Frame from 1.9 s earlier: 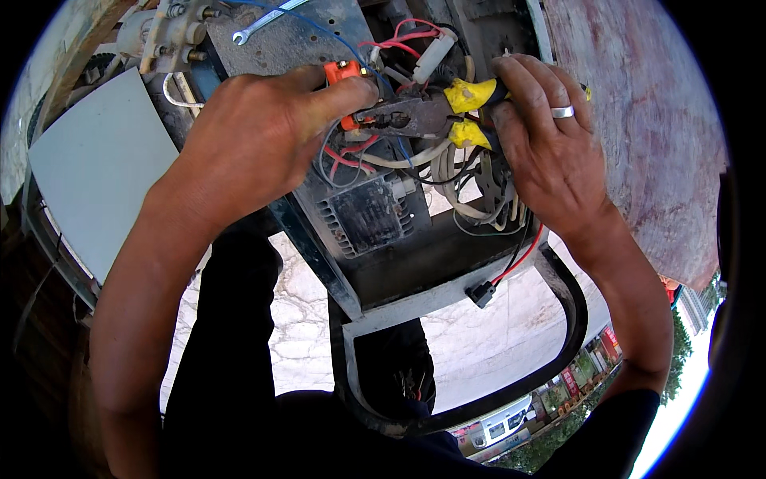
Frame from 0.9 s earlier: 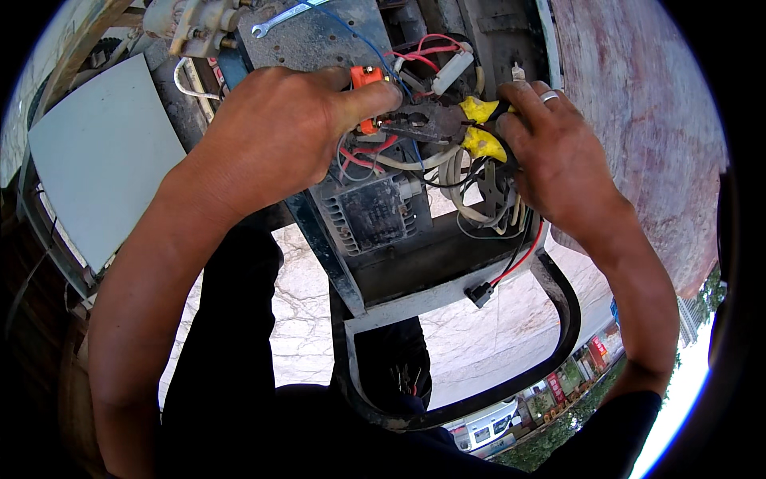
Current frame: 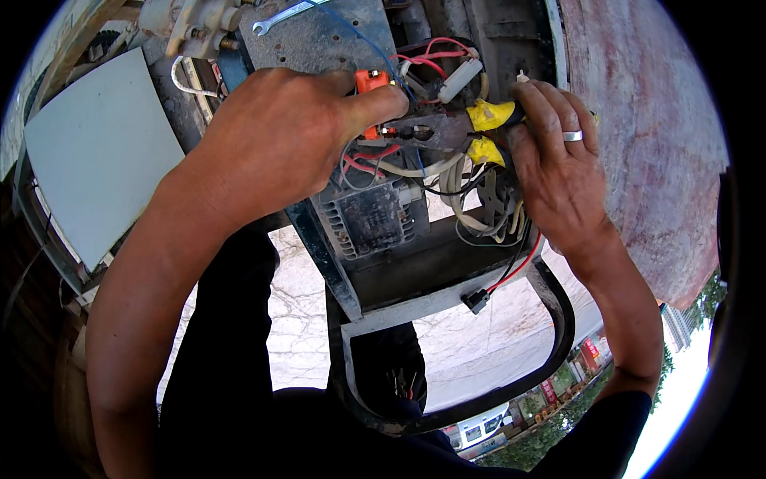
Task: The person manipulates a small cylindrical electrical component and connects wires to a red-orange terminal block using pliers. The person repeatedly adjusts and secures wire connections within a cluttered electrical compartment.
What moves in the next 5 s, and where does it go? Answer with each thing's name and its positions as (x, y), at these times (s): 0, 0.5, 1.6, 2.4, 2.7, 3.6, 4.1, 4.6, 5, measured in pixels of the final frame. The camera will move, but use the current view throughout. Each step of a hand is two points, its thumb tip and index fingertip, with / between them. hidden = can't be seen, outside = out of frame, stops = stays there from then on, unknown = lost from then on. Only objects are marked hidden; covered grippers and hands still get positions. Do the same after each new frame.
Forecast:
right hand: (521, 141)/(518, 118) (523, 150)/(517, 128) (523, 146)/(519, 122) (522, 146)/(518, 125) (524, 147)/(518, 125) (525, 149)/(518, 122) (526, 154)/(520, 129) (526, 149)/(520, 124) (524, 159)/(518, 135)

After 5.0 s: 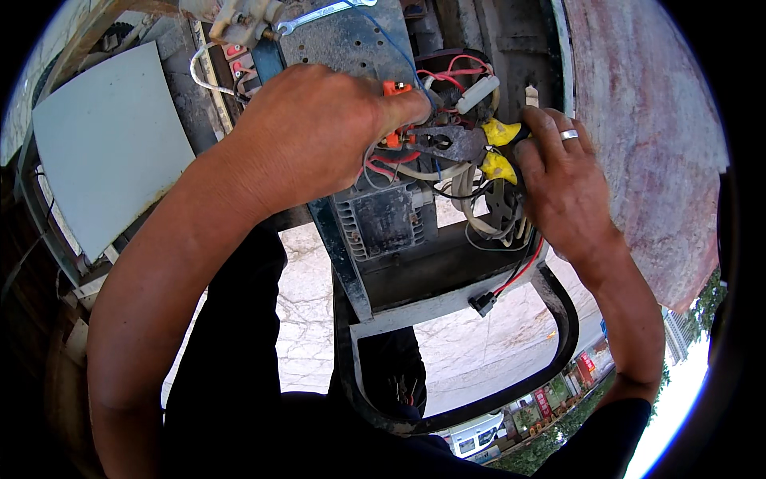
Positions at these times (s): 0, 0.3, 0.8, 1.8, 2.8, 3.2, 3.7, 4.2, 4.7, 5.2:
yellow-handled pliers: (483, 146) (483, 148) (483, 149) (488, 143) (484, 145) (482, 149) (471, 158) (470, 158) (475, 154) (483, 152)
left hand: (337, 128)/(402, 111) (336, 132)/(399, 112) (335, 133)/(400, 112) (336, 127)/(403, 104) (342, 129)/(399, 113) (338, 132)/(401, 99) (344, 142)/(394, 88) (351, 138)/(399, 84) (348, 133)/(403, 83) (340, 129)/(407, 82)
right hand: (532, 166)/(527, 143) (532, 170)/(525, 145) (531, 174)/(525, 152) (531, 156)/(534, 144) (533, 163)/(526, 146) (525, 170)/(525, 157) (517, 180)/(518, 171) (514, 178)/(514, 165) (517, 175)/(519, 157) (525, 171)/(528, 154)

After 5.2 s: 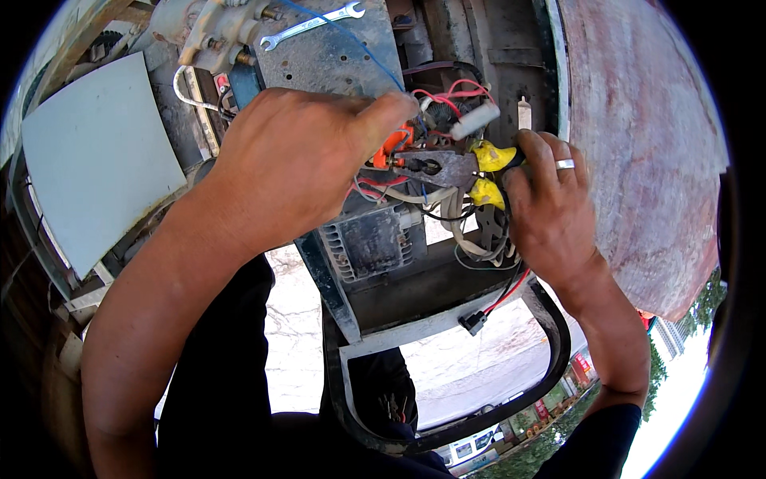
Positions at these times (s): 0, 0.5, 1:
left hand: (325, 152)/(394, 102) (323, 153)/(385, 107) (322, 160)/(383, 115)

